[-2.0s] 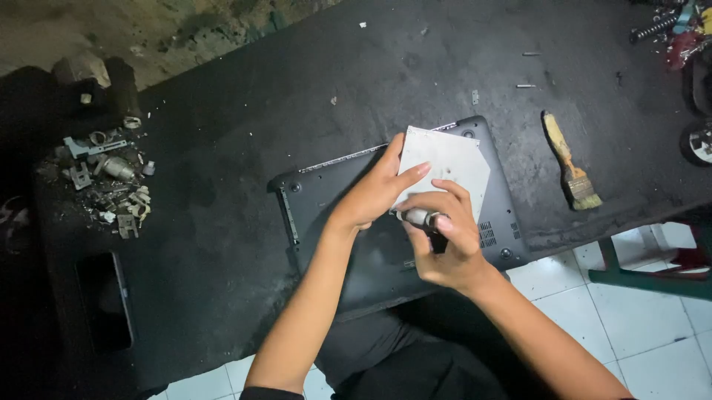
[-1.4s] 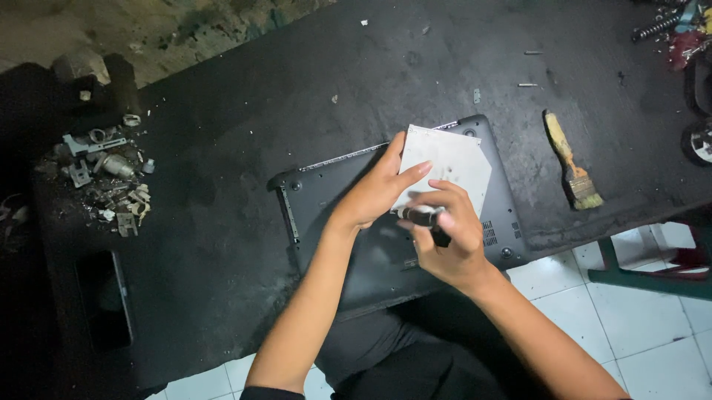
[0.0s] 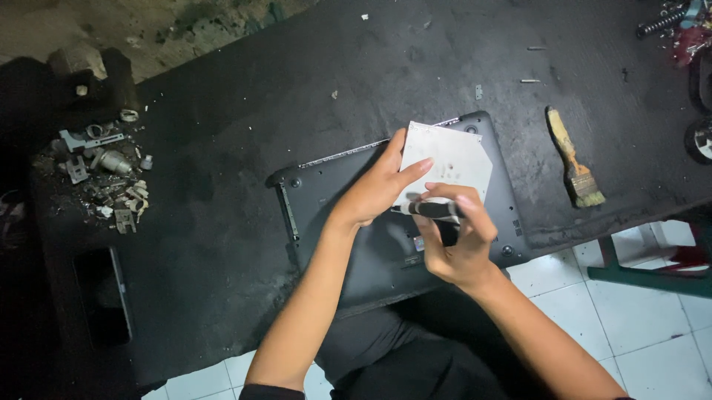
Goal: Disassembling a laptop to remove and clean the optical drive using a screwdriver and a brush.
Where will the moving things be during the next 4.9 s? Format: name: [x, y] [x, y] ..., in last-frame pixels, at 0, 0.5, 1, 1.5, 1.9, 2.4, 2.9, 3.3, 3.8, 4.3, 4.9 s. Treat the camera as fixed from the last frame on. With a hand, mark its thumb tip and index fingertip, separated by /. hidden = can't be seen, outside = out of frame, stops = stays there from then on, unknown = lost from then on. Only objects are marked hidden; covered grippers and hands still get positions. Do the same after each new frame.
laptop optical drive: [441, 170] [441, 168] [442, 177] [443, 178] [442, 178] [440, 178] [442, 177] [442, 178] [455, 172] [466, 182] [445, 198]
silver metal drive cover: [445, 169] [444, 167] [445, 176] [446, 178] [445, 178] [444, 178] [445, 177] [445, 179] [457, 173] [466, 182] [447, 200]
black and white screwdriver: [434, 209] [453, 204] [557, 95] [491, 90] [484, 95] [482, 91] [489, 89] [495, 87] [509, 147] [521, 155] [536, 164]
left hand: [439, 162]/[417, 125] [440, 163]/[417, 123] [432, 158]/[426, 124] [452, 160]/[416, 127] [445, 162]/[418, 126] [445, 163]/[416, 125] [448, 162]/[417, 127] [444, 164]/[421, 126] [455, 164]/[451, 136] [420, 154]/[445, 155] [427, 158]/[467, 156]
right hand: [421, 211]/[461, 194] [434, 206]/[504, 186] [537, 89]/[578, 87] [487, 106]/[496, 82] [491, 100]/[464, 89] [500, 105]/[461, 76] [503, 107]/[462, 86] [509, 103]/[473, 64] [480, 168]/[482, 167] [503, 171]/[504, 188] [462, 180]/[491, 144]

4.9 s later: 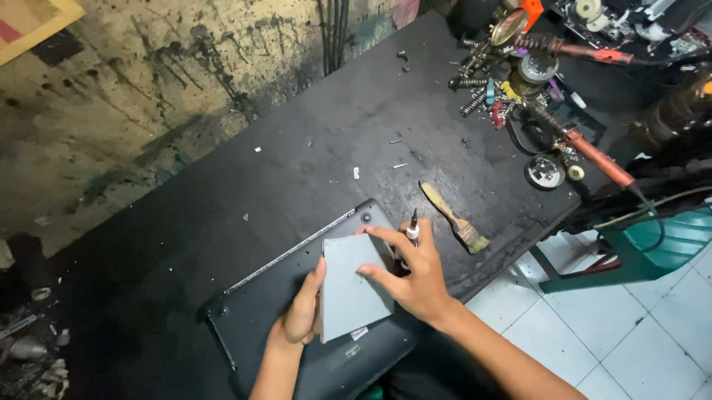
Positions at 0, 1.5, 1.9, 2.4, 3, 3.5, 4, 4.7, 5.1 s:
laptop optical drive: [352, 287] [344, 244] [335, 243] [329, 240] stops
silver metal drive cover: [356, 286] [458, 239] [449, 234] stops
black and white screwdriver: [412, 237] [508, 193] [501, 194] [428, 253] [388, 257] [389, 252] stops
left hand: [322, 260]/[362, 242] [290, 238]/[324, 225] [309, 242]/[310, 219] [310, 234]/[298, 213] [337, 242]/[308, 213] stops
right hand: [362, 266]/[372, 231] [477, 200]/[486, 220] [466, 204]/[465, 195] [421, 259]/[408, 220] [365, 247]/[366, 236] stops

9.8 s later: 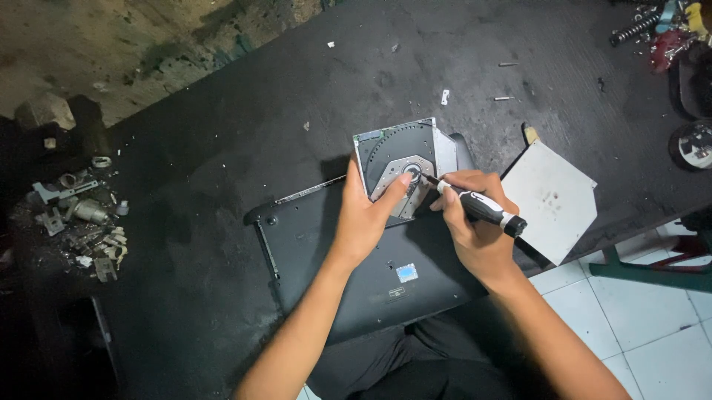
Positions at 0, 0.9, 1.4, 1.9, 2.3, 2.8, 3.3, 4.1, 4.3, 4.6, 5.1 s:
left hand: [411, 178]/[380, 139] [419, 181]/[386, 138] [419, 183]/[385, 140] [409, 172]/[382, 140] [418, 183]/[387, 142] [417, 180]/[386, 141] [415, 180]/[384, 140] [418, 182]/[387, 141] [401, 170]/[381, 138] [421, 184]/[387, 140] [398, 165]/[381, 136]

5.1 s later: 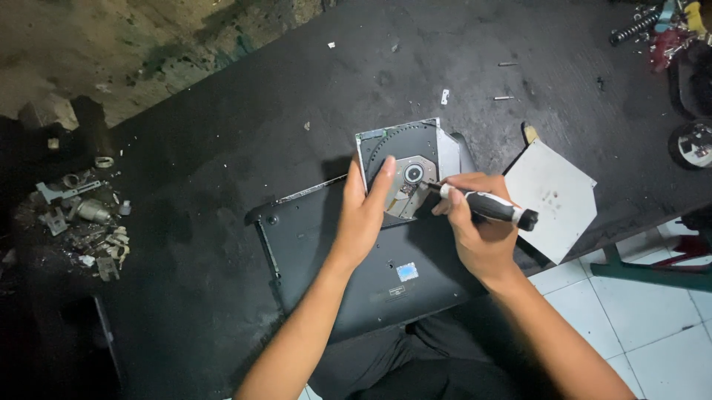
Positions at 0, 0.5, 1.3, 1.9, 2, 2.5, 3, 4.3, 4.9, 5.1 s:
laptop optical drive: [406, 170] [405, 168] [407, 185] [405, 188] [405, 188] [406, 188] [409, 187] [423, 192] [418, 193] [411, 189]
silver metal drive cover: [551, 200] [551, 200] [551, 200] [551, 200] [544, 207] [611, 136] [610, 126] stops
black and white screwdriver: [484, 204] [522, 208] [675, 186] [690, 206] stops
wooden-handled paintbrush: [531, 133] [531, 133] [531, 133] [531, 133] [531, 133] [531, 133] [531, 133] [485, 226] [445, 205] [443, 182]
left hand: [398, 165]/[381, 136] [413, 177]/[381, 134] [400, 183]/[376, 146] [386, 172]/[387, 146] [384, 171]/[387, 147] [379, 170]/[368, 144] [379, 167]/[369, 148] [381, 163]/[376, 162] [356, 165]/[378, 158] [348, 166]/[374, 152]
right hand: [453, 186]/[453, 181] [495, 189]/[492, 176] [620, 166]/[612, 132] [595, 233]/[616, 231] [582, 244]/[607, 241] [636, 188]/[684, 186] [609, 174]/[628, 177] [472, 238]/[468, 220] [436, 207]/[436, 190] [428, 198]/[426, 181]

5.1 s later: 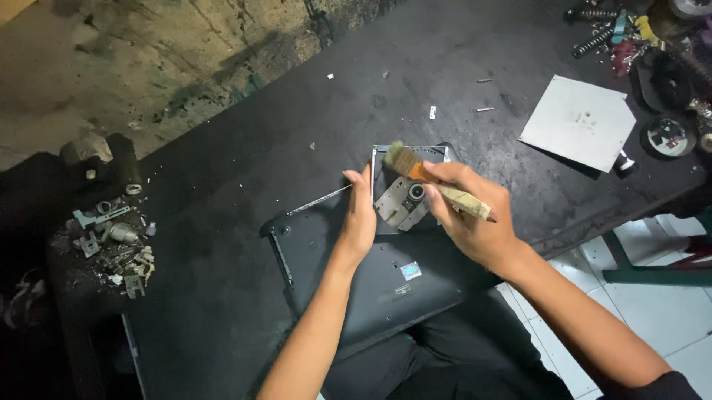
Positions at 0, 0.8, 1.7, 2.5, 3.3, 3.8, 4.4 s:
laptop optical drive: [409, 191] [411, 188] [416, 201] [415, 205] [418, 200] [415, 187] [415, 193]
wooden-handled paintbrush: [437, 182] [440, 249] [449, 183] [413, 170] [458, 164] [412, 227] [441, 234]
left hand: [351, 171]/[375, 162] [363, 169]/[368, 163] [358, 178]/[379, 172] [360, 178]/[389, 173] [354, 174]/[379, 163] [338, 174]/[393, 148] [365, 167]/[370, 172]
right hand: [424, 194]/[421, 179] [434, 253]/[432, 250] [436, 183]/[436, 174] [410, 169]/[419, 173] [444, 164]/[460, 168] [409, 240]/[409, 221] [431, 246]/[445, 245]

